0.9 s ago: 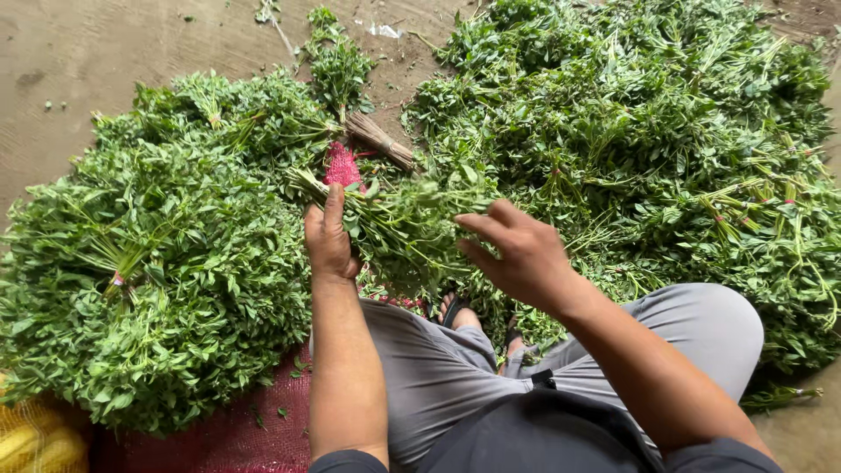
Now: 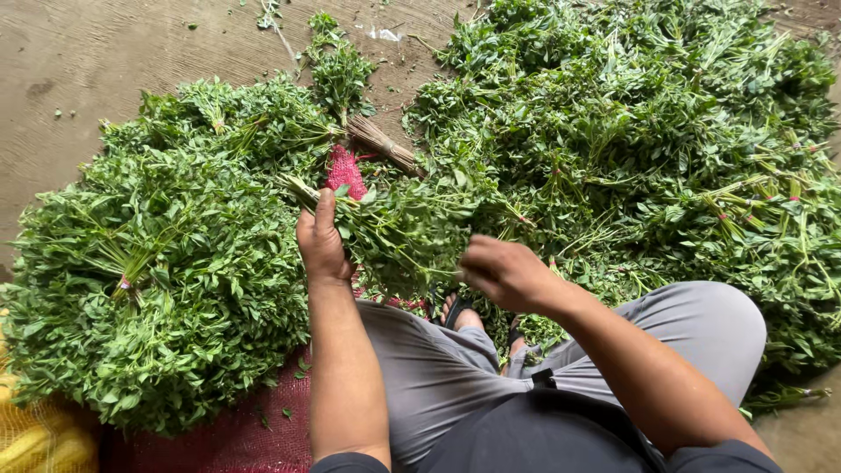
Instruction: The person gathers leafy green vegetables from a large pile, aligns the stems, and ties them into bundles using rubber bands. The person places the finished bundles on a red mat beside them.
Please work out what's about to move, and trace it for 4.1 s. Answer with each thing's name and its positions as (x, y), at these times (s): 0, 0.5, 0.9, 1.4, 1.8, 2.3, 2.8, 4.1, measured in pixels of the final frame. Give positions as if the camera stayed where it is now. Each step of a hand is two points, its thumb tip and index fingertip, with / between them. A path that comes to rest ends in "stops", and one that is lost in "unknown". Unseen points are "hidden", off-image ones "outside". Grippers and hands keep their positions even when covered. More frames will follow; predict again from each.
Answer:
bunch of leafy greens: (388, 230) (387, 238) (397, 236) (416, 252) (452, 262) (433, 253) (451, 258) (467, 258)
thin rubber band: hidden hidden hidden hidden hidden hidden (479, 225) (475, 241)
left hand: (324, 191)/(335, 194) (350, 194)/(352, 200) (366, 197)/(363, 195) (420, 217)/(410, 199) (464, 256)/(459, 243) (447, 227)/(428, 205) (450, 237)/(452, 216) (474, 235)/(471, 218)
right hand: (461, 281)/(469, 277) (508, 244)/(498, 217) (474, 242)/(478, 237) (510, 236)/(482, 204) (478, 254)/(430, 203) (436, 277)/(437, 269) (557, 223)/(538, 227) (496, 258)/(493, 251)

